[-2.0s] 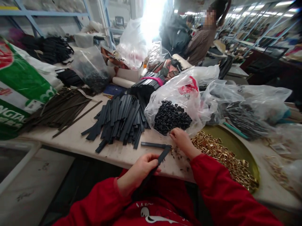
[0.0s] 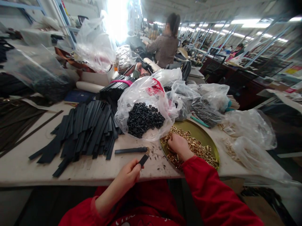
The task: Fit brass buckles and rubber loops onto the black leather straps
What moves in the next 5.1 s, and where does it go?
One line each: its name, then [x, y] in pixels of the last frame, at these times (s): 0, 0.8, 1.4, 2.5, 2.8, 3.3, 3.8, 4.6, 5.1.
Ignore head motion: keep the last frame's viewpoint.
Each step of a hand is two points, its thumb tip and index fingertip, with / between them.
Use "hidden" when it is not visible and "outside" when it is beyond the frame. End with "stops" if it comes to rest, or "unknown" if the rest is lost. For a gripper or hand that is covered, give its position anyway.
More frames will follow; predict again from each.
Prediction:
black leather strap: [140, 165] [131, 172] [136, 170] [143, 179] [139, 168] [134, 157] [134, 169] [139, 177] [134, 173]
brass buckle: hidden [138, 176] [142, 162] [137, 183] [135, 169] hidden hidden [134, 178] [141, 166]
black rubber loop: hidden hidden hidden hidden hidden hidden [142, 164] [141, 179] [136, 171]
left hand: [142, 165]/[142, 169] [137, 176]/[138, 175] [135, 171]/[137, 177] [140, 185]/[137, 193] [140, 173]/[138, 171] [135, 156]/[136, 159] [138, 170]/[140, 173] [136, 180]/[136, 172] [138, 173]/[137, 173]
right hand: [170, 140]/[170, 141] [137, 179]/[140, 182] [143, 164]/[144, 159] [140, 182]/[144, 184] [139, 166]/[141, 173] [150, 130]/[151, 130] [143, 164]/[143, 162] [145, 171]/[141, 175] [139, 170]/[144, 172]

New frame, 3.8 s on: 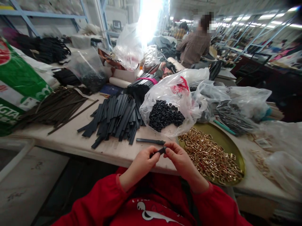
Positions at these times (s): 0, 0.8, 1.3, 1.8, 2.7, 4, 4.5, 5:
black leather strap: [156, 154] [159, 162] [154, 156] [159, 165] [152, 147] [155, 144] stops
black leather strap: hidden hidden hidden hidden hidden [144, 139] [142, 159] [145, 154]
brass buckle: hidden [156, 160] [162, 152] [164, 149] [168, 144] stops
black rubber loop: [164, 149] [162, 162] [157, 156] hidden hidden hidden hidden hidden
left hand: [160, 154]/[161, 158] [158, 162]/[157, 156] [159, 158]/[157, 157] [163, 166]/[162, 165] [139, 126]/[140, 127] [151, 132]/[153, 134] [149, 146]/[152, 141] [152, 144]/[154, 147]
right hand: [166, 150]/[165, 149] [166, 156]/[161, 159] [160, 154]/[164, 158] [161, 164]/[162, 164] [166, 145]/[167, 141] [166, 120]/[166, 115] [165, 120]/[164, 120] [161, 131]/[158, 132]

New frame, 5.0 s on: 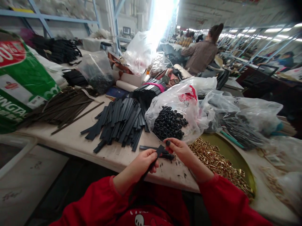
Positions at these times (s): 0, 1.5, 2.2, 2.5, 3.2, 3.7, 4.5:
black leather strap: [151, 164] [166, 173] [173, 161] [165, 163] [166, 174] [166, 173] [168, 174]
brass buckle: hidden hidden [179, 155] [172, 158] [178, 166] [168, 175] [167, 178]
left hand: [158, 154]/[160, 156] [169, 173]/[171, 171] [176, 160]/[174, 166] [169, 162]/[170, 170] [168, 176]/[168, 179] [168, 174]/[164, 179] [169, 176]/[165, 183]
right hand: [168, 140]/[164, 140] [182, 167]/[180, 170] [183, 158]/[179, 155] [176, 159]/[172, 157] [177, 170]/[177, 170] [170, 170]/[168, 174] [172, 174]/[171, 176]

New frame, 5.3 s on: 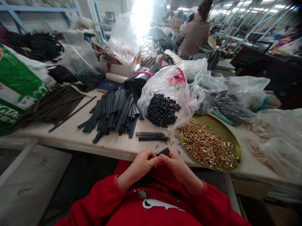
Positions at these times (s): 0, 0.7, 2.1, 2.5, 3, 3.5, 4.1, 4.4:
black leather strap: [159, 154] [156, 146] [152, 144] [155, 147] [152, 147] [155, 152] [157, 170] [158, 177]
brass buckle: hidden hidden [162, 139] [160, 143] [157, 148] [162, 148] hidden hidden
left hand: [161, 158]/[156, 162] [157, 146]/[156, 145] [155, 145]/[154, 148] [156, 149]/[159, 149] [155, 148]/[151, 146] [156, 155]/[158, 152] [159, 173]/[160, 167] [158, 182]/[163, 174]
right hand: [159, 155]/[159, 159] [161, 137]/[161, 144] [163, 141]/[159, 144] [158, 144]/[157, 145] [157, 145]/[155, 147] [159, 148]/[162, 147] [161, 168]/[160, 169] [162, 175]/[162, 178]

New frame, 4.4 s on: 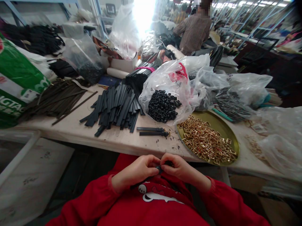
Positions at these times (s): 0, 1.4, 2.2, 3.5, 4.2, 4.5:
black leather strap: [159, 168] [158, 154] [157, 143] [150, 136] [145, 136] [145, 136]
left hand: [159, 172]/[163, 166] [157, 156]/[156, 165] [157, 144]/[154, 149] [126, 109]/[126, 108] [154, 137]/[157, 138] [155, 139]/[158, 137]
right hand: [163, 166]/[162, 169] [161, 153]/[160, 155] [161, 143]/[159, 142] [162, 134]/[161, 135] [169, 120]/[168, 119] [165, 124]/[166, 123]

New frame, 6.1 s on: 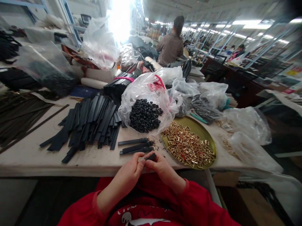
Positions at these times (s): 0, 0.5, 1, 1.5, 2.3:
black leather strap: [147, 159] [144, 152] [140, 157] [132, 158] [134, 160]
brass buckle: hidden hidden [149, 161] [141, 159] [143, 161]
left hand: [143, 160]/[145, 156] [145, 153]/[145, 159] [147, 160]/[147, 159] [139, 159]/[139, 160] [139, 161]/[141, 159]
right hand: [145, 161]/[146, 161] [170, 136]/[170, 137] [149, 161]/[148, 163] [141, 171]/[139, 160] [140, 168]/[139, 155]

